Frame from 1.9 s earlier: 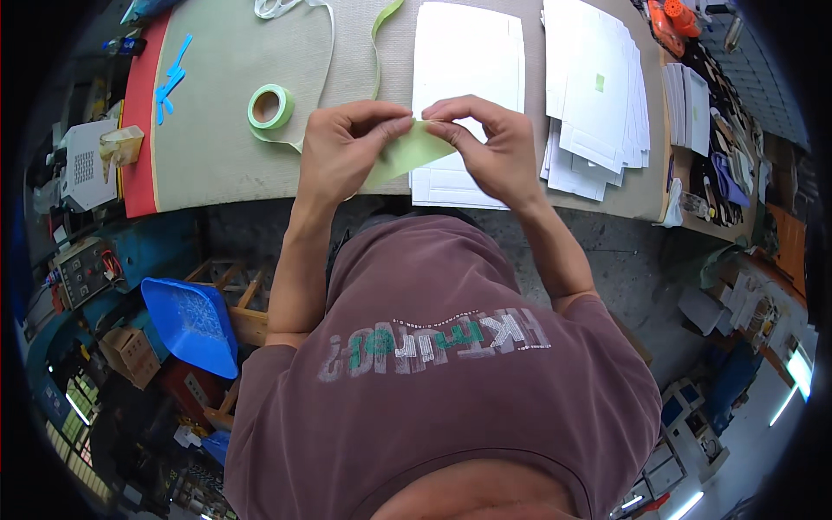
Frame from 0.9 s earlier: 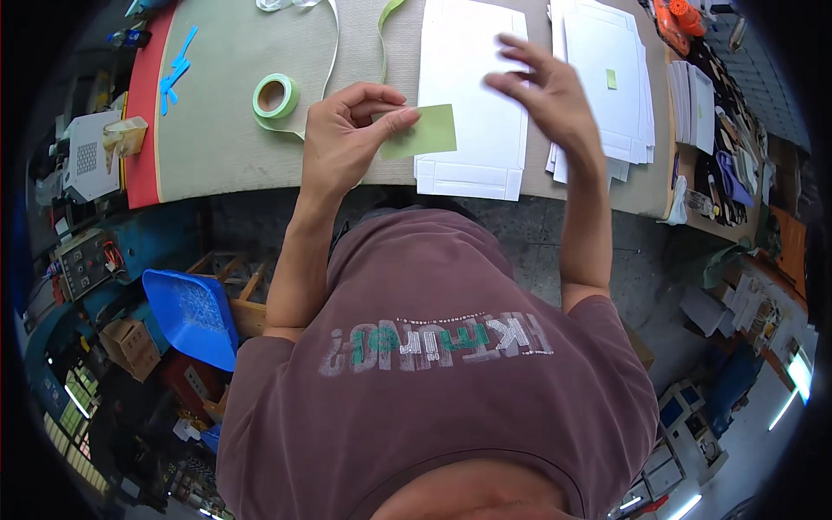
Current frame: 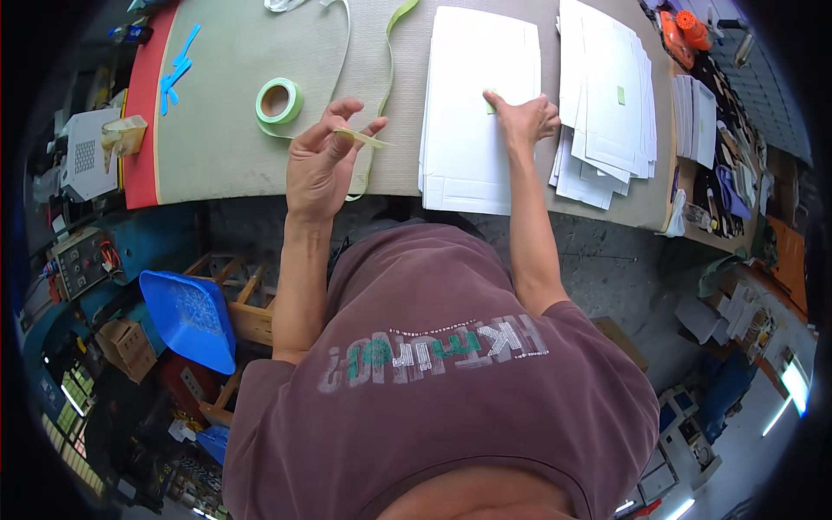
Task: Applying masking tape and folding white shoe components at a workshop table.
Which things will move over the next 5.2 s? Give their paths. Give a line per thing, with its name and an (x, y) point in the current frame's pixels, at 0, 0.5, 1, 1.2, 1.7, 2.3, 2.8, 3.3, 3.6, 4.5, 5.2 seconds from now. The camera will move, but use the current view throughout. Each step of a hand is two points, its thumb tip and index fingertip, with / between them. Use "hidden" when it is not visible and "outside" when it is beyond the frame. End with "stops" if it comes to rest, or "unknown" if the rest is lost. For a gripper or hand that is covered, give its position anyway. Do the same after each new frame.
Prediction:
short green tape strip: (363, 138) (435, 130) (380, 115) (385, 119) (462, 133) (486, 123) (612, 92) (612, 92) (612, 92) (612, 92) hidden
long green tape strip: (390, 65) (390, 65) (390, 65) (390, 65) (390, 65) (390, 65) (396, 57) (410, 42) (382, 41) (322, 99) (350, 84)
white cardboard sheet: (481, 109) (619, 89) (619, 89) (619, 89) hidden hidden hidden hidden hidden hidden hidden
white cardboard sheet: hidden (481, 109) (481, 109) (479, 105) (627, 90) (627, 90) hidden hidden hidden hidden hidden
white cardboard sheet: hidden hidden hidden hidden (499, 95) (485, 113) (607, 92) (607, 92) (607, 92) (607, 92) hidden
white cardboard sheet: hidden hidden hidden hidden hidden hidden (478, 106) (478, 106) (478, 106) (478, 106) (559, 100)
left hand: (349, 122)/(350, 114) (420, 131)/(423, 114) (373, 115)/(377, 109) (375, 111)/(377, 103) (463, 105)/(467, 102) (364, 72)/(374, 74) (402, 13)/(399, 10) (312, 68)/(378, 57) (284, 62)/(251, 1) (315, 104)/(305, 68) (302, 81)/(311, 68)
right hand: (497, 97)/(531, 105) (552, 69)/(550, 47) (497, 93)/(524, 85) (503, 98)/(538, 99) (476, 133)/(472, 118) (484, 109)/(536, 108) (610, 78)/(621, 81) (425, 38)/(422, 23) (387, 89)/(376, 62) (500, 84)/(499, 79) (587, 89)/(618, 99)

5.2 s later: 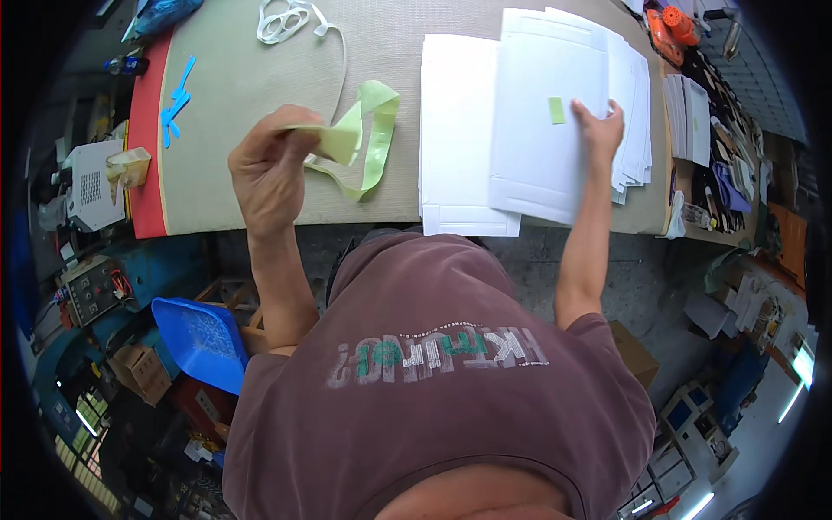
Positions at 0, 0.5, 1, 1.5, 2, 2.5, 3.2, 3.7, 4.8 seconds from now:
long green tape strip: (341, 136) (345, 125) (292, 159) (396, 145) (348, 135) (311, 123) (384, 149) (344, 129) (401, 158)
white cardboard sheet: (549, 114) (609, 106) (609, 106) hidden hidden hidden hidden hidden hidden
white cardboard sheet: (460, 133) (460, 133) (470, 128) (584, 113) (620, 115) (620, 115) hidden hidden hidden
white cardboard sheet: hidden hidden hidden (473, 134) (473, 134) (472, 130) (595, 111) (595, 111) hidden
left hand: (295, 145)/(301, 133) (338, 117)/(334, 87) (266, 174)/(257, 155) (378, 144)/(382, 131) (320, 134)/(317, 104) (291, 144)/(293, 116) (383, 135)/(382, 124) (320, 130)/(318, 109) (380, 136)/(380, 128)
right hand: (575, 101)/(607, 106) (527, 121)/(530, 112) (475, 119)/(516, 116) (620, 95)/(656, 111) (474, 111)/(484, 103) (487, 114)/(531, 115) (446, 152)/(448, 136) (468, 114)/(501, 104) (427, 153)/(427, 136)

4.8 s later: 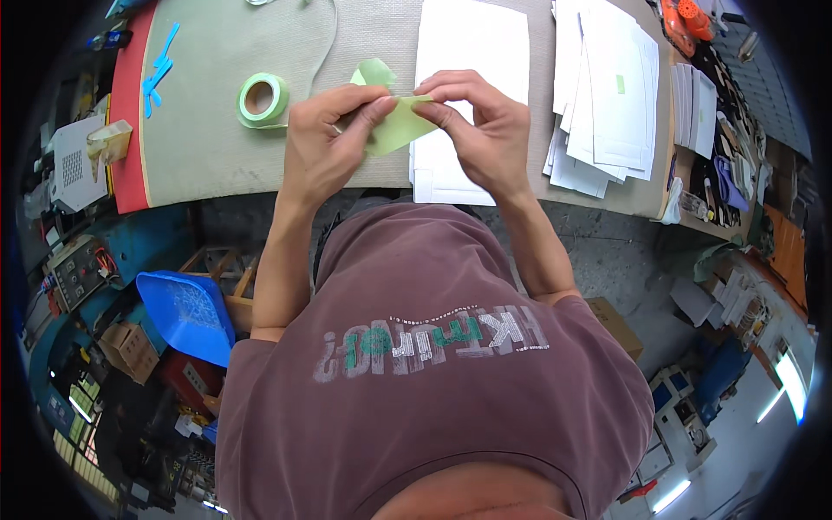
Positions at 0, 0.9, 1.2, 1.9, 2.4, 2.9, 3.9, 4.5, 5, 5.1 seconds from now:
long green tape strip: (397, 123) (332, 80) (427, 119) (300, 73) (306, 82) (312, 105) (402, 135) (301, 113) (413, 123) (414, 134)
white cardboard sheet: (471, 94) (476, 101) (621, 95) (621, 95) hidden hidden hidden hidden hidden hidden
white cardboard sheet: hidden hidden (472, 102) (472, 102) (473, 95) (620, 91) hidden hidden hidden hidden
white cardboard sheet: hidden hidden hidden hidden hidden (473, 95) (617, 76) (617, 76) hidden hidden
white cardboard sheet: hidden hidden hidden hidden hidden hidden (472, 110) (476, 99) (630, 88) (630, 88)
left hand: (376, 99)/(376, 90) (318, 86)/(316, 66) (417, 99)/(419, 80) (281, 91)/(275, 69) (264, 101)/(260, 69) (272, 95)/(270, 67) (399, 114)/(401, 112) (282, 96)/(277, 72) (403, 97)/(407, 85) (421, 106)/(424, 93)
right hand: (428, 119)/(430, 101) (495, 77)/(545, 85) (564, 55)/(568, 34) (471, 81)/(482, 79) (477, 81)/(518, 89) (477, 78)/(516, 90) (573, 39)/(545, 19) (494, 84)/(535, 86) (568, 51)/(554, 33) (445, 112)/(442, 99)

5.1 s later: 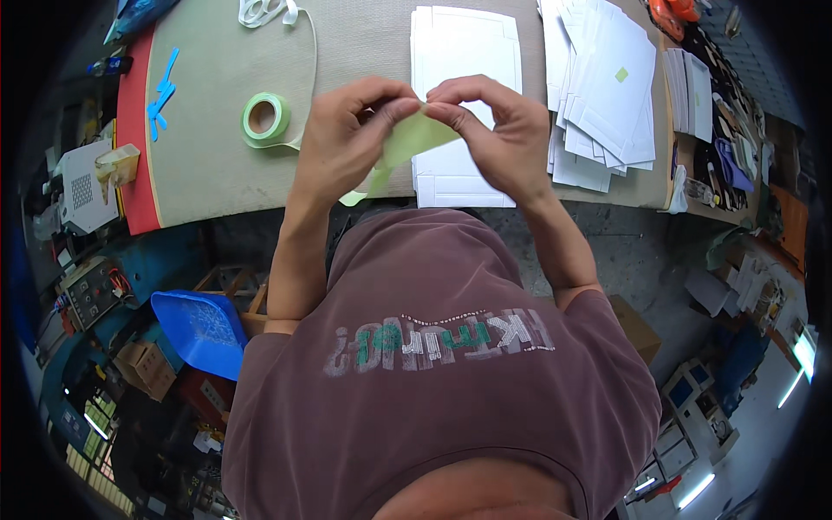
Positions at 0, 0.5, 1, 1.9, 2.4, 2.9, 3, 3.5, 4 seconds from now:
long green tape strip: (410, 139) (304, 135) (346, 107) (326, 116) (352, 93) (421, 127) (409, 129) (341, 130) (311, 150)
white cardboard sheet: (468, 104) (468, 104) (473, 102) (632, 76) (632, 76) hidden hidden hidden hidden
white cardboard sheet: hidden hidden hidden (469, 103) (463, 105) (641, 85) stops
left hand: (414, 112)/(416, 99) (277, 128)/(268, 118) (321, 100)/(313, 90) (310, 107)/(301, 104) (339, 89)/(331, 62) (402, 112)/(407, 100) (405, 105)/(410, 100) (309, 93)/(320, 79) (268, 105)/(270, 84)
right hand: (438, 116)/(434, 104) (466, 95)/(510, 102) (467, 93)/(515, 97) (475, 87)/(493, 87) (479, 86)/(519, 93) (502, 79)/(496, 41) (435, 126)/(430, 106) (475, 85)/(480, 76) (492, 90)/(524, 100)

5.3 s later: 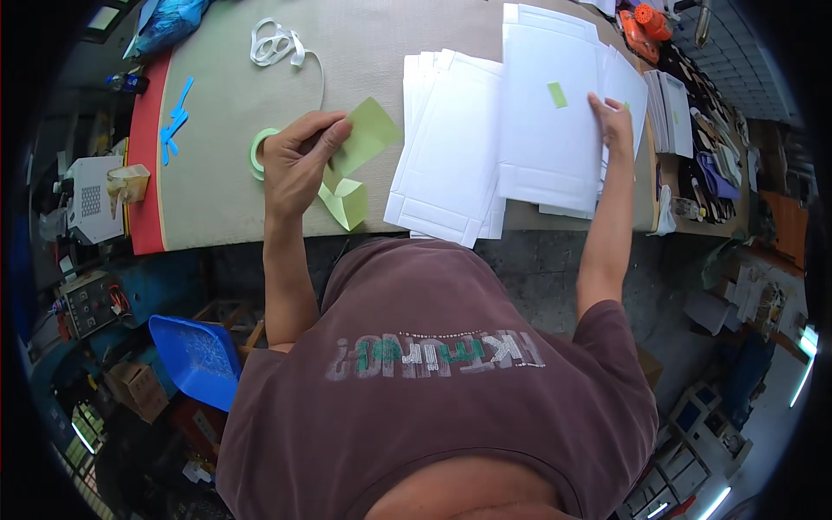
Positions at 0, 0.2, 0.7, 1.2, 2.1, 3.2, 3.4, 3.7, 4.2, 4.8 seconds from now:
long green tape strip: (363, 140) (390, 159) (307, 152) (342, 153) (329, 166) (332, 147) (347, 156) (411, 158) (326, 149) (396, 162)
white cardboard sheet: (551, 104) (595, 88) (595, 88) hidden hidden hidden hidden hidden hidden hidden
white cardboard sheet: (449, 146) (449, 146) (449, 146) (536, 116) (629, 103) (629, 103) (629, 103) hidden hidden hidden
white cardboard sheet: hidden hidden hidden (447, 142) (461, 140) (575, 106) (575, 106) hidden hidden hidden
white cardboard sheet: hidden hidden hidden hidden hidden (449, 142) (474, 133) (584, 91) (584, 91) hidden
white cardboard sheet: hidden hidden hidden hidden hidden hidden hidden (448, 144) (448, 144) (577, 102)
left hand: (346, 121)/(352, 112) (380, 142)/(386, 133) (297, 145)/(296, 129) (323, 141)/(325, 129) (309, 147)/(315, 136) (328, 143)/(315, 119) (337, 142)/(329, 122) (400, 155)/(399, 141) (324, 154)/(320, 133) (384, 150)/(391, 143)
right hand: (586, 96)/(606, 105) (473, 101)/(462, 84) (468, 129)/(484, 128) (573, 94)/(597, 101) (474, 126)/(509, 125) (467, 135)/(501, 130) (498, 115)/(529, 118) (480, 107)/(467, 93) (474, 131)/(503, 133) (581, 75)/(601, 75)

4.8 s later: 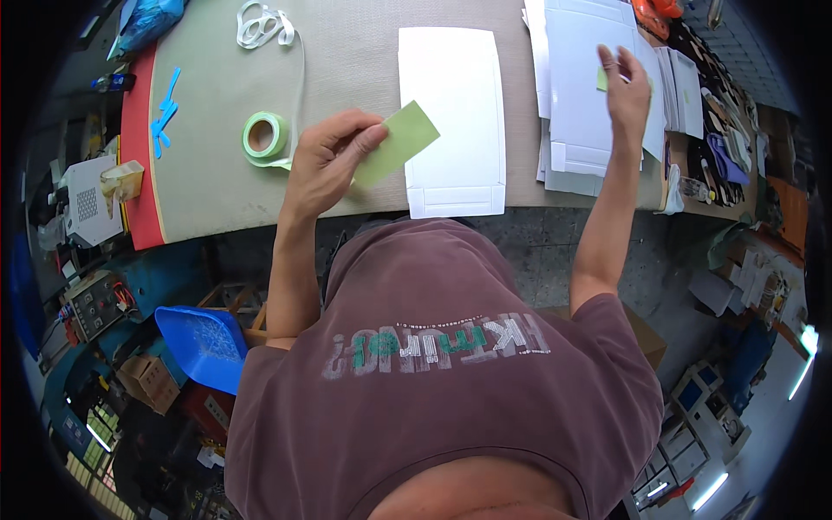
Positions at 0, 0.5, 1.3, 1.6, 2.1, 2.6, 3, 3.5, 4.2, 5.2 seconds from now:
green masking tape roll: (265, 135) (265, 135) (206, 155) (228, 178) (230, 159) (244, 124) stops
long green tape strip: (395, 143) (370, 132) (278, 178) (257, 201) (380, 282) (253, 262) (178, 275) (289, 160) (235, 151) (383, 166)
white cardboard sheet: (452, 121) (452, 121) (460, 121) (458, 121) (510, 93) (598, 73) stops
left hand: (382, 131)/(389, 123) (350, 114)/(360, 109) (424, 362)/(385, 378) (308, 344)/(287, 328) (325, 318)/(322, 259) (269, 277)/(137, 144) (187, 311)/(79, 88) (404, 339)/(452, 325) (395, 407)/(407, 519) (378, 151)/(385, 140)
right hand: (596, 51)/(617, 53) (434, 100)/(438, 87) (457, 109)/(503, 113) (461, 102)/(509, 104) (540, 69)/(574, 80) unknown

